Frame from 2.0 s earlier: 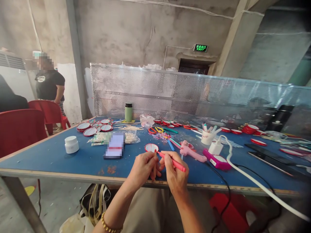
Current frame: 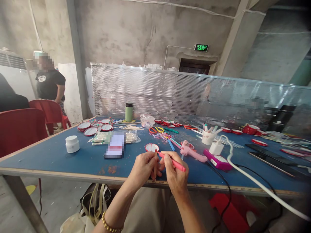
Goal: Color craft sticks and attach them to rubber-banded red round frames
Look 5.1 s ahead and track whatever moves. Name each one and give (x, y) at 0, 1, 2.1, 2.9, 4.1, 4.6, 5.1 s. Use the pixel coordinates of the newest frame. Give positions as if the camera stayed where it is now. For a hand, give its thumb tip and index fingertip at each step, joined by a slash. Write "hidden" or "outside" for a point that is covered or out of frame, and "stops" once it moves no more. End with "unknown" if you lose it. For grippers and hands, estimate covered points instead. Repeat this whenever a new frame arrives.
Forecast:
left hand: (160, 156)/(158, 167) (160, 155)/(158, 167) (160, 156)/(158, 167) (160, 155)/(159, 165) (159, 156)/(159, 164) (159, 154)/(159, 159) (160, 155)/(157, 160)
right hand: (167, 154)/(162, 157) (166, 154)/(161, 158) (165, 155)/(160, 157) (167, 153)/(162, 155) (168, 152)/(162, 152) (170, 152)/(164, 152) (172, 150)/(166, 151)

